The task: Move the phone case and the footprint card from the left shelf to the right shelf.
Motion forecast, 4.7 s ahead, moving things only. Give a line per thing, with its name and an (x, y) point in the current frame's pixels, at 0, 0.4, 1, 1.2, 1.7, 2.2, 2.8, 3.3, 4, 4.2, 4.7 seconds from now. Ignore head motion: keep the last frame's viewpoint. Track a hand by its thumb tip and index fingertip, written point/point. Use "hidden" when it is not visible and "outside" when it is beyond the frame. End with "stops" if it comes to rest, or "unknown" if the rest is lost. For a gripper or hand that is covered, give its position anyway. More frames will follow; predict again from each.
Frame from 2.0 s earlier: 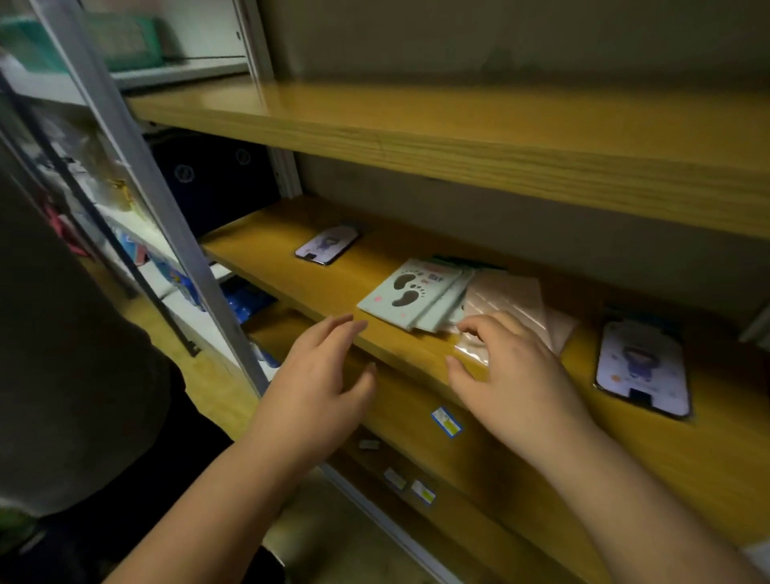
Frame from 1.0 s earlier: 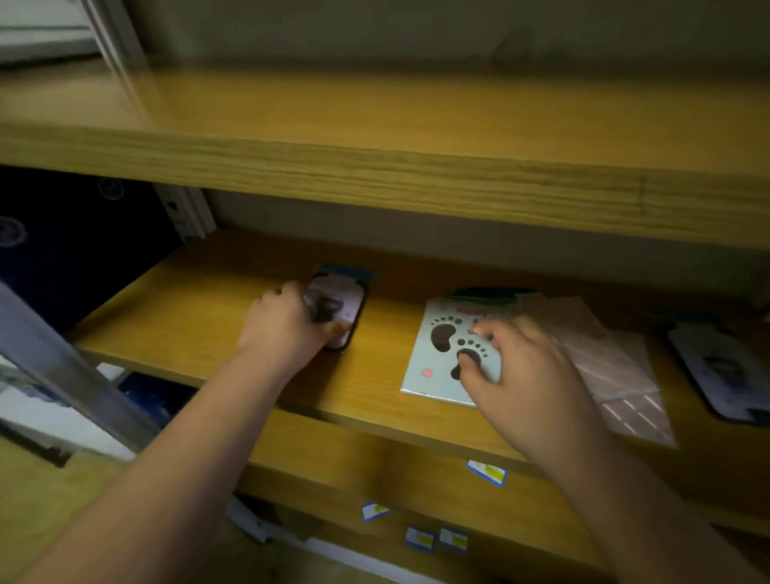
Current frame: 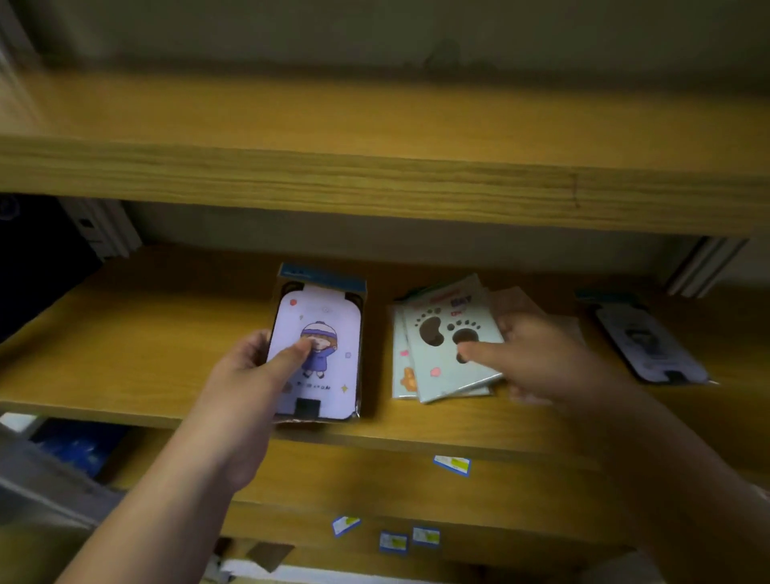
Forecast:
purple cartoon phone case: (316, 350) (400, 346) outside outside outside outside outside outside stops
green Happy Day footprint card: (450, 337) (568, 340) outside outside outside outside outside outside outside stops
left hand: (311, 341)/(309, 335) (390, 344)/(392, 335) outside outside outside outside outside outside outside outside outside
right hand: (458, 343)/(470, 349) (610, 346)/(598, 348) outside outside outside outside outside outside outside outside outside

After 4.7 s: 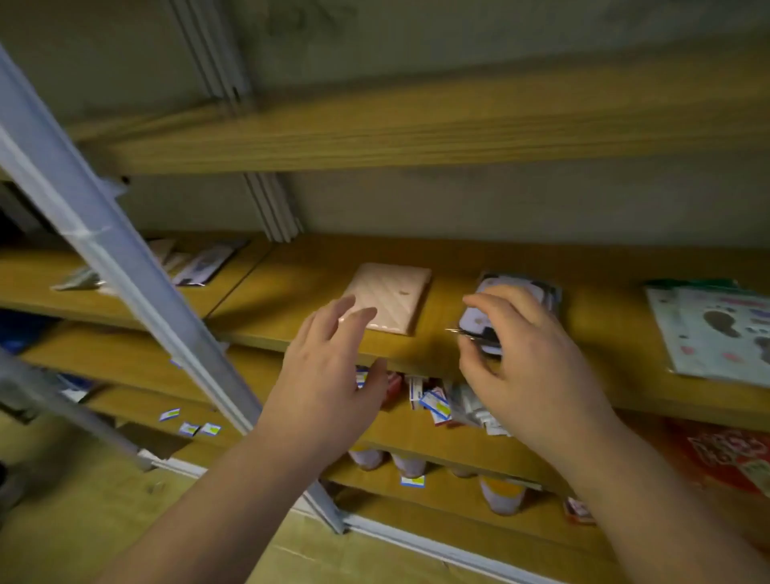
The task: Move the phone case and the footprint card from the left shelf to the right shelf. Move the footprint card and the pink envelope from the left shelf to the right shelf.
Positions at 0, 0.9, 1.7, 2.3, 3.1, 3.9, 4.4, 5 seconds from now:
footprint card with hearts: (82, 277) (82, 277) (82, 277) (86, 257) (57, 253) (51, 265) outside (127, 368)
pink quilted envelope: (158, 250) (158, 250) (158, 250) (158, 250) (165, 269) (131, 275) (0, 349) (259, 398)
left hand: (381, 365)/(372, 311) outside (23, 287)/(29, 269) (84, 265)/(84, 254) (48, 261)/(48, 252) (52, 277)/(57, 259) outside (135, 380)/(152, 343)
right hand: (464, 339)/(467, 301) outside/(16, 351) (52, 288)/(59, 268) (71, 279)/(84, 260) (117, 271)/(167, 265) (101, 274)/(101, 272) outside (226, 432)/(252, 415)

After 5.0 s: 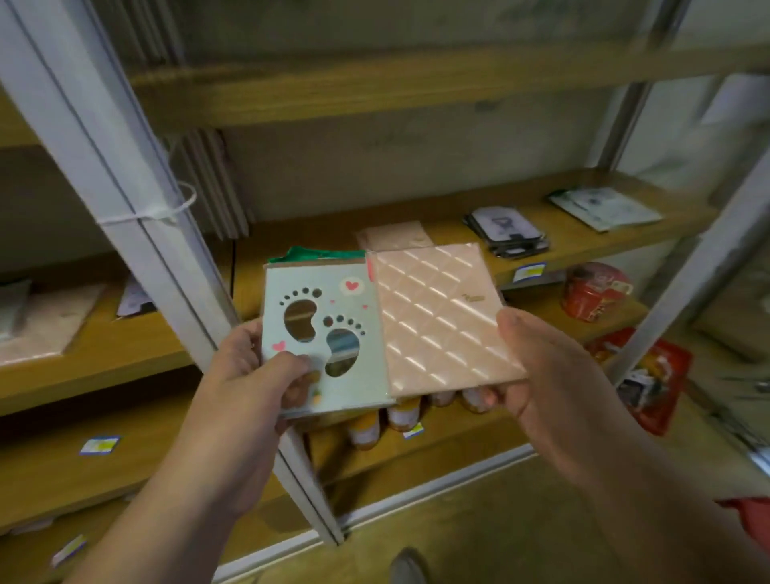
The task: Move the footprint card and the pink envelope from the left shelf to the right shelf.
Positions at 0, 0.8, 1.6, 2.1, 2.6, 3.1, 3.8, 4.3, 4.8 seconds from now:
footprint card with hearts: (322, 335) (353, 226) (527, 181) (629, 184) (643, 185) (654, 178) hidden hidden hidden
pink quilted envelope: (442, 318) (416, 236) (409, 245) stops
left hand: (311, 357)/(296, 320) (340, 242)/(309, 227) (496, 209)/(490, 193) (613, 195)/(589, 185) (611, 203)/(572, 187) (577, 208)/(545, 178) (305, 399)/(245, 338) outside outside
right hand: (494, 318)/(469, 318) (433, 225)/(441, 237) (592, 201)/(592, 179) (716, 198)/(707, 175) (696, 197)/(684, 174) (617, 201)/(600, 181) (385, 322)/(367, 284) (104, 424)/(86, 373) outside

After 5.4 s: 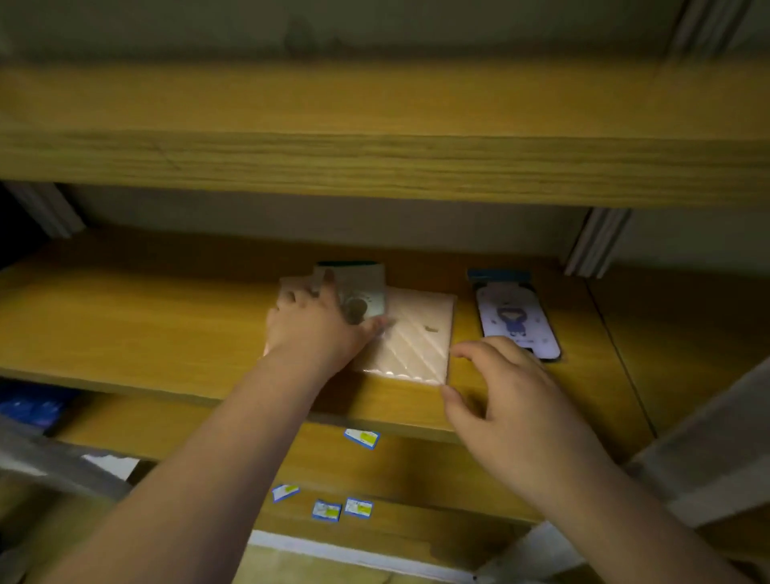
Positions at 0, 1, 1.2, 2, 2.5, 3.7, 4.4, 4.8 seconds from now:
footprint card with orange label: (351, 295) (291, 307) (293, 309) (326, 349) outside outside outside outside
pink quilted envelope: (409, 335) (393, 329) (403, 339) (491, 380) outside outside outside outside
left hand: (393, 313)/(320, 271) (272, 309)/(266, 287) (273, 312)/(270, 290) (307, 356)/(310, 330) outside outside outside outside
right hand: (438, 386)/(442, 340) (351, 361)/(428, 300) (364, 380)/(432, 325) (518, 378)/(517, 367) unknown

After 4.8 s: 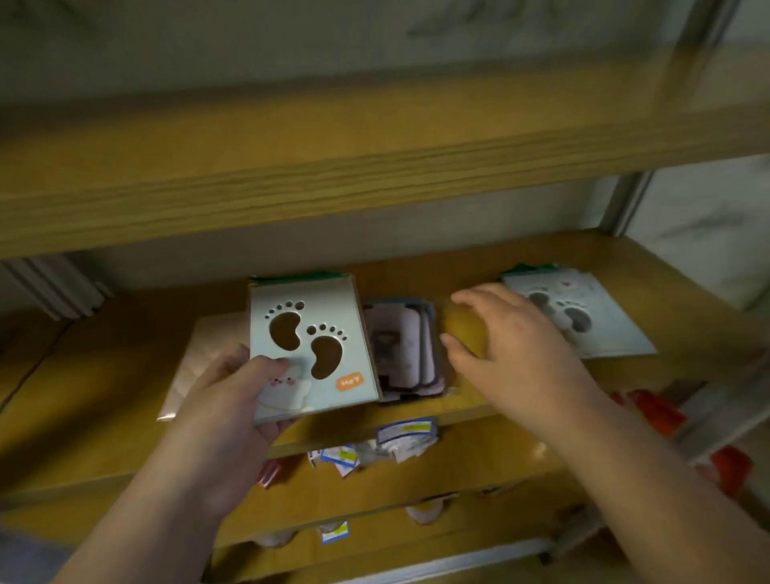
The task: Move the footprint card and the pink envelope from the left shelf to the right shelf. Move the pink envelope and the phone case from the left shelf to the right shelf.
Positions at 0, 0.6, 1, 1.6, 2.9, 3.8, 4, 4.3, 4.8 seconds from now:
footprint card with orange label: (309, 344) (536, 298) (554, 310) stops
left hand: (286, 363)/(285, 343) (537, 309)/(517, 292) (531, 310)/(489, 284) (307, 431)/(269, 371) outside outside outside outside outside
right hand: (447, 332)/(454, 291) (706, 363)/(713, 310) (685, 355)/(679, 303) (421, 368)/(417, 319) outside outside outside outside outside

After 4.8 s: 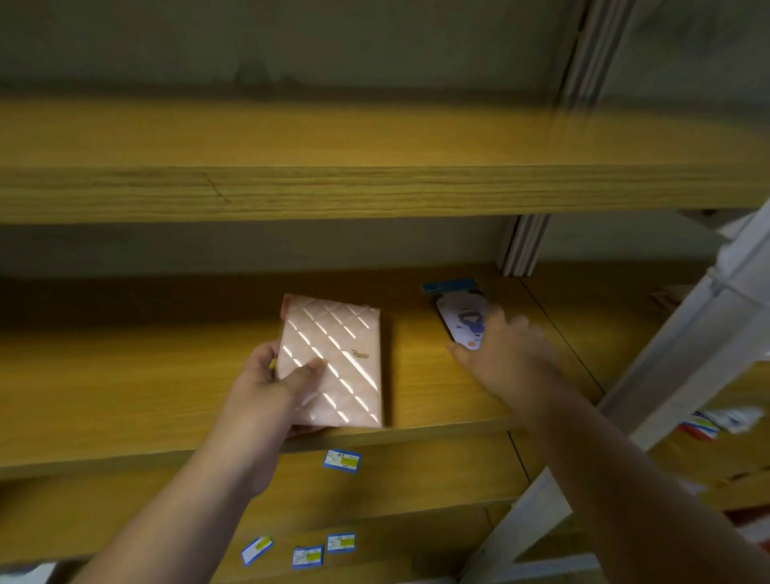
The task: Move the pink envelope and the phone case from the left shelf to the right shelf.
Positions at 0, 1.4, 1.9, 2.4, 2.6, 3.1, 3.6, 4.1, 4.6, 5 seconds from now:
pink quilted envelope: (331, 361) outside outside outside outside (764, 317) outside outside outside outside
purple cartoon phone case: (467, 318) outside outside outside outside outside outside outside stops
left hand: (319, 363)/(310, 350) outside/(742, 573) outside outside outside/(753, 281) (760, 327)/(732, 298) outside outside outside/(767, 306) (756, 318)/(680, 290)
right hand: (450, 344)/(495, 310) outside outside outside outside outside outside outside outside outside/(769, 286)

